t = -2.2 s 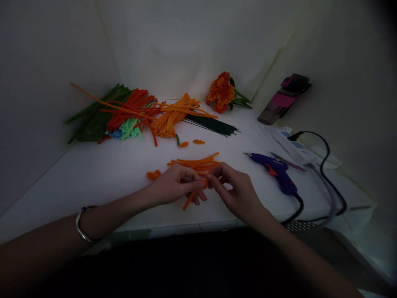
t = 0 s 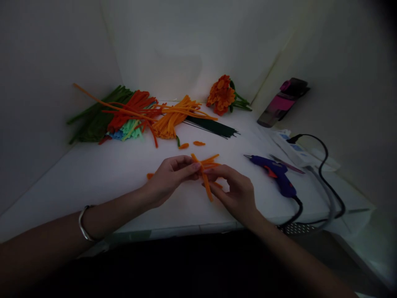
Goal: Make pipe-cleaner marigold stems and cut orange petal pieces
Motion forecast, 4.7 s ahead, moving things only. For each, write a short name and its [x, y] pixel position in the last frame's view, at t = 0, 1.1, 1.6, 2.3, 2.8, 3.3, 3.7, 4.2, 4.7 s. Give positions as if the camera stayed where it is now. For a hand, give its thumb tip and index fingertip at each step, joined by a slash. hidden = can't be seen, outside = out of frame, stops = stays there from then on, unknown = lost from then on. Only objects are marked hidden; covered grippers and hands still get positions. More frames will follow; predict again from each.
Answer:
short orange pipe-cleaner piece: [204, 175] [209, 175] [210, 186] [208, 182] [208, 180] [208, 180] [208, 176] [207, 183] [207, 179]
left hand: [202, 166]/[202, 170] [209, 178]/[206, 183] [211, 187]/[206, 192] [208, 181]/[204, 188] [206, 187]/[210, 184] [204, 185]/[208, 185] [209, 182]/[205, 186] [201, 187]/[203, 192] [206, 182]/[202, 191]
right hand: [208, 183]/[206, 175] [212, 179]/[211, 177] [209, 187]/[203, 182] [213, 186]/[214, 181] [213, 184]/[210, 177] [215, 182]/[212, 177] [213, 184]/[213, 177] [210, 182]/[209, 185] [212, 183]/[210, 183]

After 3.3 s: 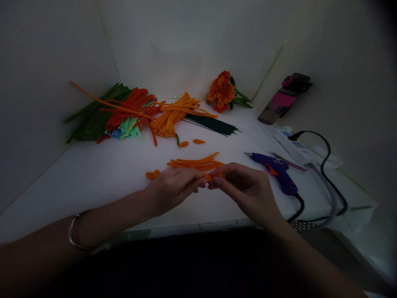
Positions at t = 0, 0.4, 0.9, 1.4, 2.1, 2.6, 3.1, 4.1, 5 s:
short orange pipe-cleaner piece: [208, 178] [207, 175] [207, 181] [206, 177] [207, 177] [201, 183] [203, 181] [206, 180] [204, 177]
left hand: [204, 184]/[208, 183] [209, 180]/[204, 184] [201, 186]/[203, 190] [206, 180]/[202, 190] [205, 185]/[204, 188] [205, 179]/[201, 192] [205, 185]/[206, 183] [208, 180]/[204, 190] [207, 179]/[199, 189]
right hand: [215, 180]/[211, 175] [213, 182]/[213, 175] [209, 181]/[209, 184] [212, 181]/[210, 181] [209, 181]/[213, 186] [210, 185]/[210, 187] [210, 179]/[214, 194] [213, 186]/[208, 192] [211, 184]/[210, 193]

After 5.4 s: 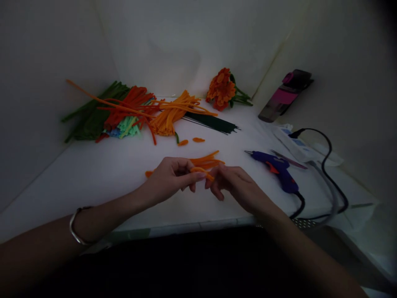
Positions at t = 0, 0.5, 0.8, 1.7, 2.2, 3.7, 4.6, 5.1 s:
short orange pipe-cleaner piece: [202, 172] [203, 169] [204, 172] [204, 176] [206, 179] [204, 176] [205, 172] [207, 182]
left hand: [207, 175]/[196, 181] [201, 163]/[196, 179] [203, 165]/[198, 178] [204, 181]/[209, 177] [202, 185]/[206, 188] [203, 176]/[198, 186] [200, 170]/[197, 177] [199, 186]/[205, 186]
right hand: [212, 169]/[207, 189] [211, 174]/[210, 184] [214, 176]/[215, 186] [212, 178]/[220, 192] [207, 180]/[212, 194] [209, 176]/[210, 191] [212, 170]/[218, 185] [209, 182]/[221, 192]

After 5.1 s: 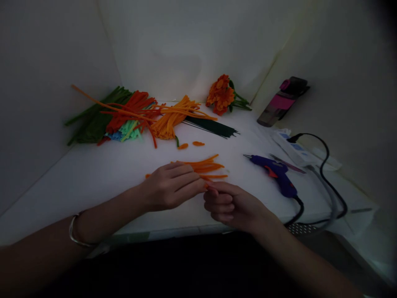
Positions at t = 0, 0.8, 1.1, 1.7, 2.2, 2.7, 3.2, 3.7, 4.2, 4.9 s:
short orange pipe-cleaner piece: [206, 185] [204, 182] [197, 176] [163, 172] [162, 172] [159, 171] stops
short orange pipe-cleaner piece: hidden hidden hidden [212, 158] [204, 162] [205, 181] [204, 190] [205, 190] [203, 188] [212, 173]
left hand: [199, 189]/[205, 189] [207, 180]/[198, 191] [200, 175]/[189, 185] [171, 164]/[155, 171] [190, 161]/[193, 166] [199, 169]/[198, 179] [203, 191]/[195, 203] [207, 196]/[195, 208] [205, 203]/[191, 214] [207, 175]/[205, 194]
right hand: [208, 185]/[220, 195] [209, 188]/[207, 193] [213, 174]/[212, 180] [223, 167]/[222, 165] [216, 178]/[209, 178] [221, 181]/[214, 177] [206, 177]/[201, 175] [203, 180]/[201, 181] [200, 184]/[197, 183] [214, 171]/[212, 172]

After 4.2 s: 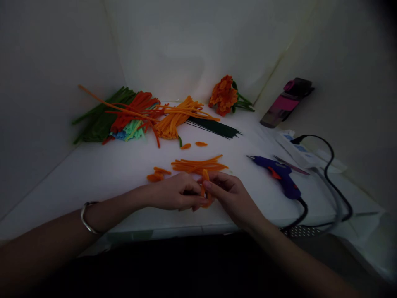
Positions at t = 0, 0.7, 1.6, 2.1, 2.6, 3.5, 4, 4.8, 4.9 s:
short orange pipe-cleaner piece: [206, 188] [215, 173] [218, 172] [217, 169] [217, 171] [220, 169] [220, 170] [211, 169] [210, 169]
left hand: [208, 203]/[195, 213] [210, 175]/[208, 194] [211, 172]/[206, 193] [208, 169]/[207, 171] [209, 171]/[205, 177] [210, 171]/[213, 186] [210, 173]/[211, 186] [206, 165]/[209, 174] [206, 166]/[207, 174]
right hand: [203, 183]/[201, 183] [218, 172]/[215, 172] [220, 171]/[218, 171] [221, 168]/[221, 167] [221, 168]/[220, 168] [226, 167]/[227, 166] [226, 166]/[227, 166] [225, 181]/[218, 176] [220, 182]/[213, 175]

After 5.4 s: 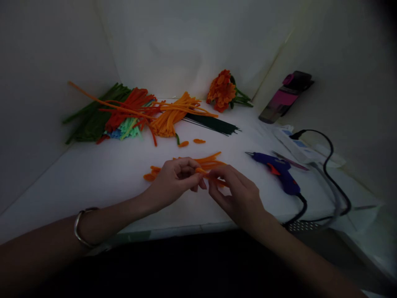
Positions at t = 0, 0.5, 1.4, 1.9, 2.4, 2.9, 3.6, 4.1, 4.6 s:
short orange pipe-cleaner piece: [205, 173] [203, 175] [209, 183] [213, 190] [213, 184] [206, 177] [212, 179] [212, 179] [207, 181]
left hand: [205, 177]/[204, 175] [199, 177]/[204, 178] [202, 179]/[200, 181] [204, 184]/[199, 183] [200, 189]/[202, 193] [205, 174]/[204, 178] [207, 177]/[207, 185] [206, 178]/[207, 184] [207, 175]/[207, 180]
right hand: [212, 182]/[208, 178] [211, 183]/[206, 182] [215, 183]/[210, 186] [217, 185]/[210, 193] [208, 187]/[211, 192] [214, 173]/[216, 168] [217, 170]/[216, 169] [213, 170]/[217, 165] [211, 178]/[210, 174]

